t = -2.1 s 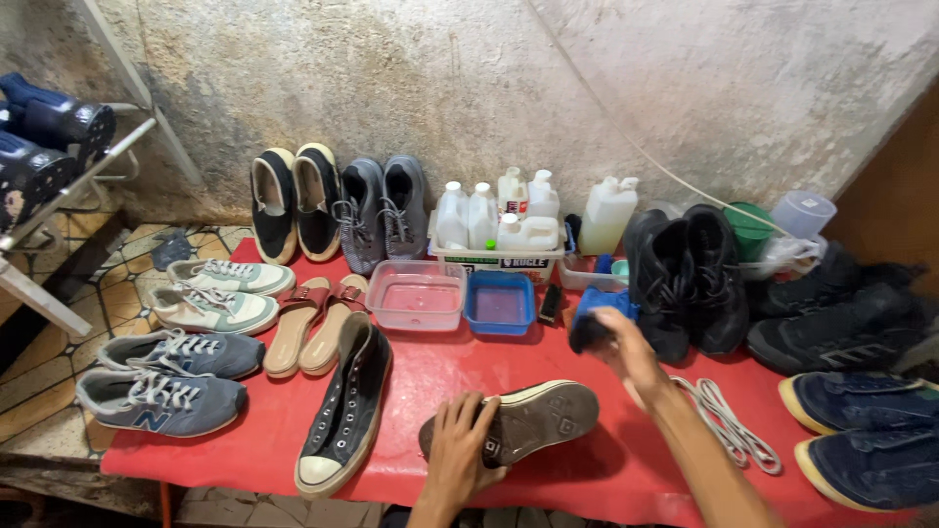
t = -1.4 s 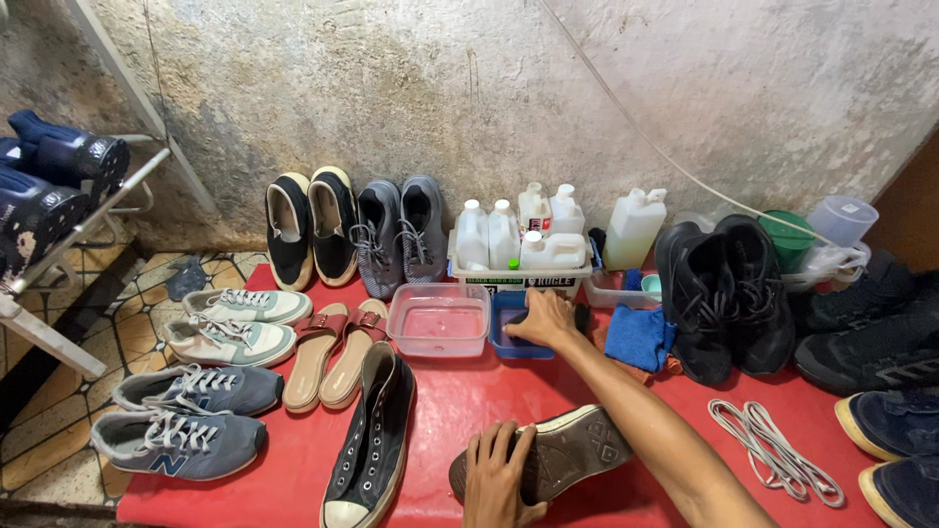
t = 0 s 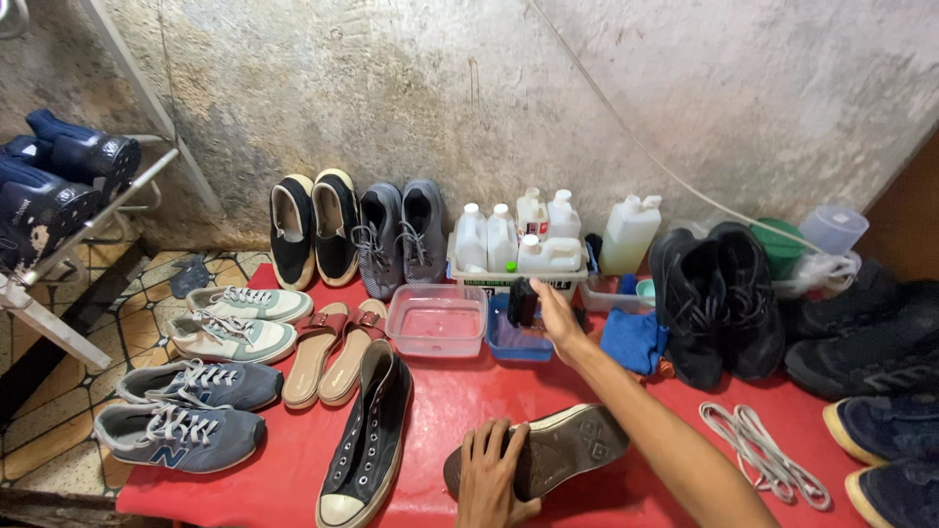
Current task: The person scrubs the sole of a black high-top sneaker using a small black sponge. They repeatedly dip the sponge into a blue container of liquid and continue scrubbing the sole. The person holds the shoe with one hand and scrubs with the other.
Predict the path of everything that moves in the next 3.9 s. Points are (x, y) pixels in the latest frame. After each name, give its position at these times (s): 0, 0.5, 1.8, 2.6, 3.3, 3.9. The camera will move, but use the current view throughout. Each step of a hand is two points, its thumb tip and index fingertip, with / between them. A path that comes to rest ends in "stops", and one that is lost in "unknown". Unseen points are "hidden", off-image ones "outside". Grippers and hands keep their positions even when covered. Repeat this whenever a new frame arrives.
small black scrubbing sponge: (524, 302) (596, 412) (598, 446) (596, 440) (609, 419) (576, 462)
right hand: (535, 282)/(524, 283) (575, 421)/(577, 397) (576, 491)/(577, 433) (571, 461)/(578, 418) (583, 434)/(597, 393) (553, 477)/(561, 439)

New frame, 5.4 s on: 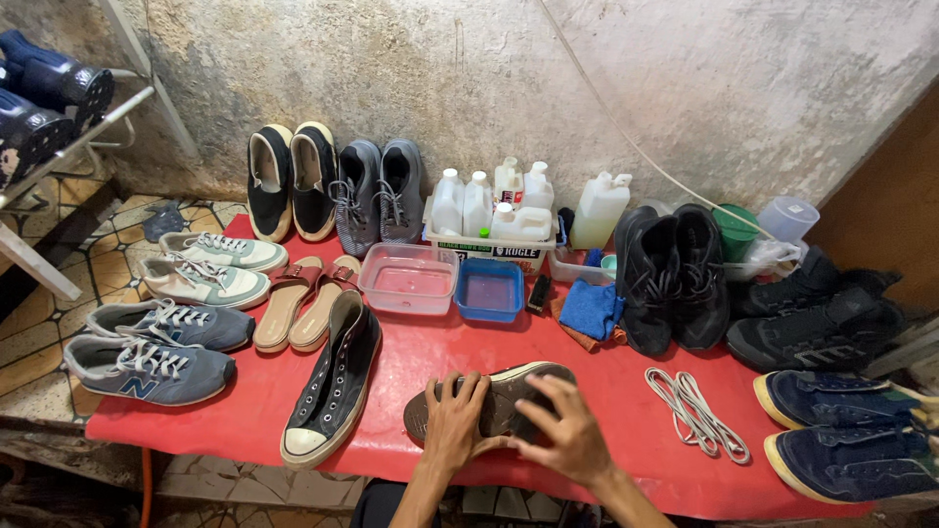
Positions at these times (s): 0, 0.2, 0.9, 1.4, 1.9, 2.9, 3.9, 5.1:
small black scrubbing sponge: (534, 418) (573, 380) (574, 388) (586, 389) (563, 414) (565, 371) (516, 395) (524, 420)
right hand: (510, 442)/(520, 402) (544, 394)/(567, 362) (554, 407)/(569, 373) (565, 403)/(583, 373) (540, 439)/(557, 403) (537, 379)/(556, 349) (494, 405)/(504, 376) (504, 435)/(511, 411)

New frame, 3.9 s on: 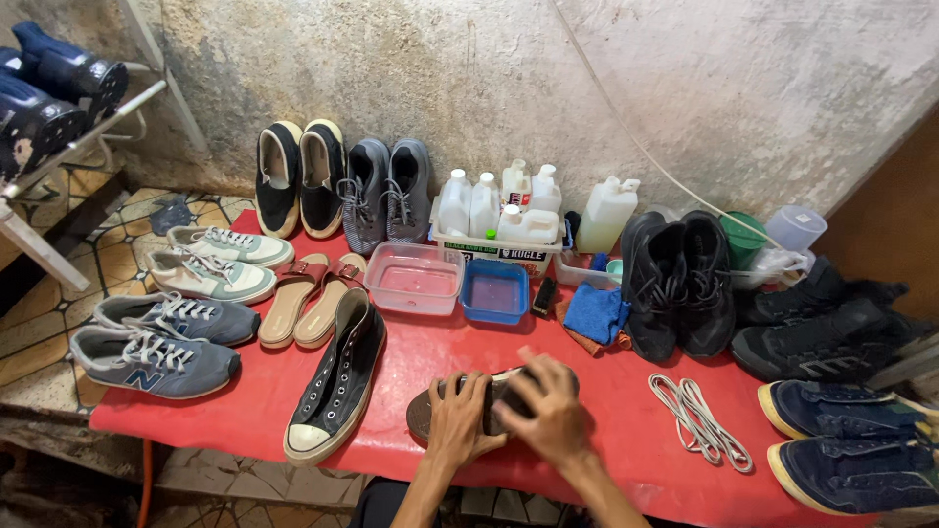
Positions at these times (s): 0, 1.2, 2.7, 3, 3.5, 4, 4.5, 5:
small black scrubbing sponge: (519, 396) (528, 421) (587, 385) (544, 401) (547, 375) (538, 377) (508, 405) (542, 400)
right hand: (497, 405)/(507, 376) (506, 436)/(514, 412) (569, 390)/(592, 372) (520, 415)/(535, 386) (519, 385)/(537, 351) (516, 377)/(530, 354) (489, 419)/(494, 387) (518, 412)/(530, 385)

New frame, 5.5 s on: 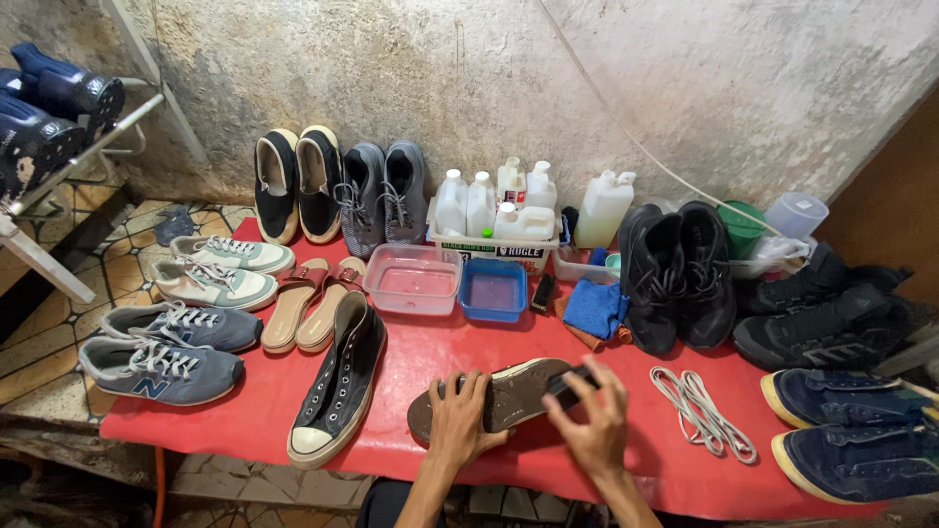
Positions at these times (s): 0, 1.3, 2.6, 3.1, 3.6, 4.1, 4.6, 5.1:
black high-top sneaker with brown sole: (496, 400) (495, 400) (491, 402) (494, 405) (500, 418) (489, 391) (493, 395) (498, 321)
small black scrubbing sponge: (572, 387) (580, 386) (508, 403) (600, 418) (615, 441) (614, 446) (609, 446) (605, 449)
left hand: (509, 435)/(487, 378) (514, 433)/(487, 379) (506, 429)/(487, 380) (531, 428)/(510, 368) (542, 431)/(528, 391) (518, 407)/(522, 364) (531, 409)/(530, 372) (500, 344)/(477, 329)
right hand: (547, 401)/(566, 375) (559, 393)/(576, 373) (489, 418)/(492, 394) (575, 425)/(591, 407) (593, 447)/(611, 425) (596, 452)/(612, 430) (592, 453)/(609, 431) (589, 455)/(605, 434)

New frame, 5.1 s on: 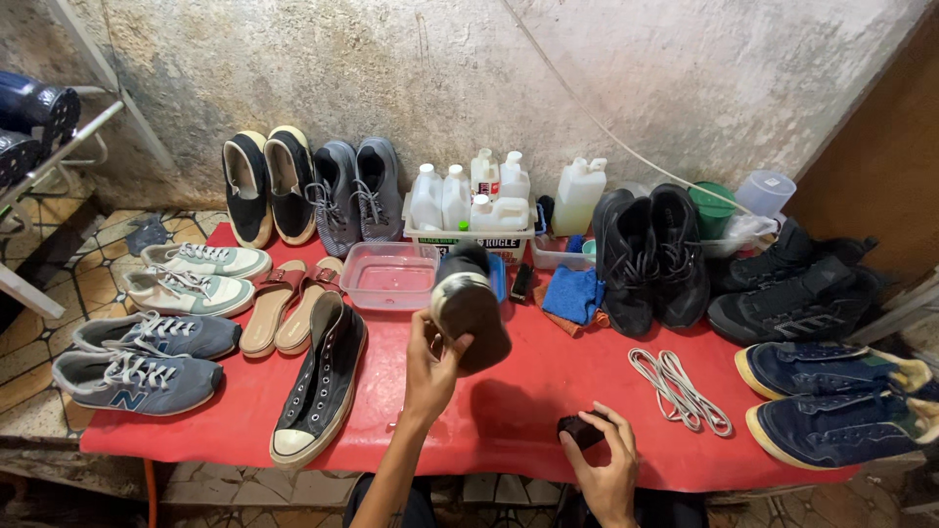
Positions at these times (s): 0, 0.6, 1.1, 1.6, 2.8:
black high-top sneaker with brown sole: (468, 311) (462, 359) (459, 376) (482, 370) (464, 369)
small black scrubbing sponge: (581, 430) (582, 428) (542, 420) (569, 400) (371, 260)
left hand: (470, 334)/(448, 320) (461, 368)/(397, 318) (434, 379)/(392, 351) (456, 390)/(414, 359) (439, 396)/(417, 340)
right hand: (565, 436)/(581, 415) (587, 425)/(587, 403) (547, 398)/(539, 374) (574, 378)/(558, 371) (359, 266)/(373, 254)

